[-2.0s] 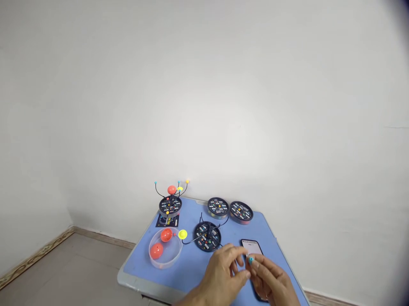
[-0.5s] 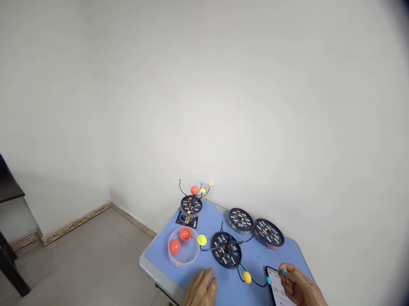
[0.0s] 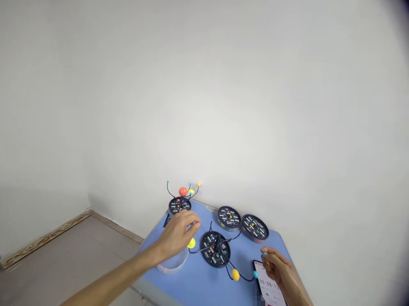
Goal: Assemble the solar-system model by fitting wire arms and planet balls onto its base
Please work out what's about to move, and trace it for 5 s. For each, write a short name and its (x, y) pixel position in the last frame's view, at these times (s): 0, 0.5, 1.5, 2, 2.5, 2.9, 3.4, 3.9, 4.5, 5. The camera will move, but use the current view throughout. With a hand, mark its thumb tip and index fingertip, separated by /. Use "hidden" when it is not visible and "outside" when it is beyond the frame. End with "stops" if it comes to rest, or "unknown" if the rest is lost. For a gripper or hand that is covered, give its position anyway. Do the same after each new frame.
small blue planet ball: (265, 254) (251, 234) (244, 230) (242, 229) stops
left hand: (199, 225)/(202, 232) (235, 224)/(237, 228) (242, 236)/(240, 236) (240, 238)/(239, 239) (240, 239)/(239, 240) (240, 239)/(239, 239) (240, 238)/(238, 237) (246, 243)/(238, 237) (240, 238)/(238, 236) (241, 238)/(240, 238)
right hand: (262, 253)/(261, 251) (250, 232)/(249, 231) (242, 228)/(242, 228) (240, 226)/(241, 231) (239, 227)/(238, 229) (241, 231)/(238, 229) (242, 228)/(234, 229) (246, 232)/(237, 234) (242, 230)/(238, 234) (243, 229)/(238, 234)

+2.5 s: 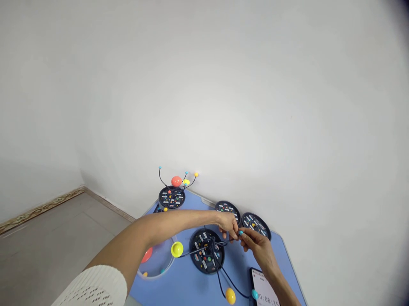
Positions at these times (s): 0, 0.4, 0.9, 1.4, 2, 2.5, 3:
left hand: (237, 242)/(236, 242) (238, 241)/(237, 242) (238, 241)/(236, 240) (244, 248)/(236, 240) (238, 241)/(235, 239) stops

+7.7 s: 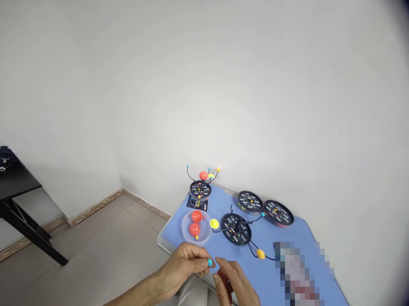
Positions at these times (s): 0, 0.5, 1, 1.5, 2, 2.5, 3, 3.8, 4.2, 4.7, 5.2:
small blue planet ball: (210, 263) (237, 287) (275, 249) (254, 226) (241, 211) (232, 202) (232, 204) hidden hidden hidden hidden
left hand: (212, 261)/(214, 270) (238, 283)/(236, 297) (245, 232)/(245, 239) (231, 206)/(230, 203) (232, 210)/(231, 206) (233, 211)/(234, 208) (239, 207)/(233, 209) (235, 206)/(235, 208) (236, 206)/(235, 208) (236, 205)/(236, 207) (238, 208)/(238, 210)

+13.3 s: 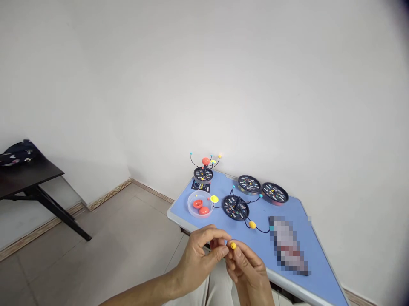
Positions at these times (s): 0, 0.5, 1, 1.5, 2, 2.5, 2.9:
small yellow-orange planet ball: (233, 246) (232, 257) (262, 253) (249, 187) (235, 188) (232, 187) (231, 188)
left hand: (227, 247)/(233, 241) (228, 257)/(237, 259) (243, 251)/(250, 247) (235, 206)/(232, 197) (234, 198)/(231, 191) (231, 193)/(232, 189) (231, 194)/(237, 194)
right hand: (236, 246)/(227, 242) (235, 258)/(226, 265) (264, 248)/(257, 252) (247, 187)/(247, 191) (235, 187)/(233, 189) (231, 187)/(230, 189) (231, 188)/(231, 190)

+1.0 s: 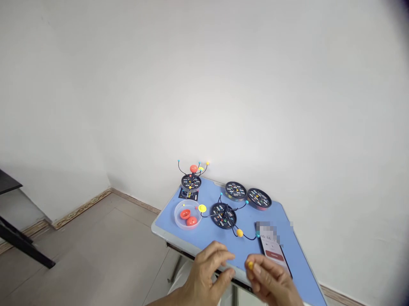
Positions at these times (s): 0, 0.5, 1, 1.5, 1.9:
small yellow-orange planet ball: (250, 265) (236, 196) (223, 196) (220, 196) (219, 196)
left hand: (232, 266)/(238, 260) (223, 215)/(220, 206) (222, 207)/(219, 200) (219, 202)/(220, 198) (219, 202)/(225, 202)
right hand: (252, 260)/(246, 264) (234, 196)/(235, 199) (222, 196)/(221, 197) (219, 195)/(218, 197) (219, 196)/(219, 198)

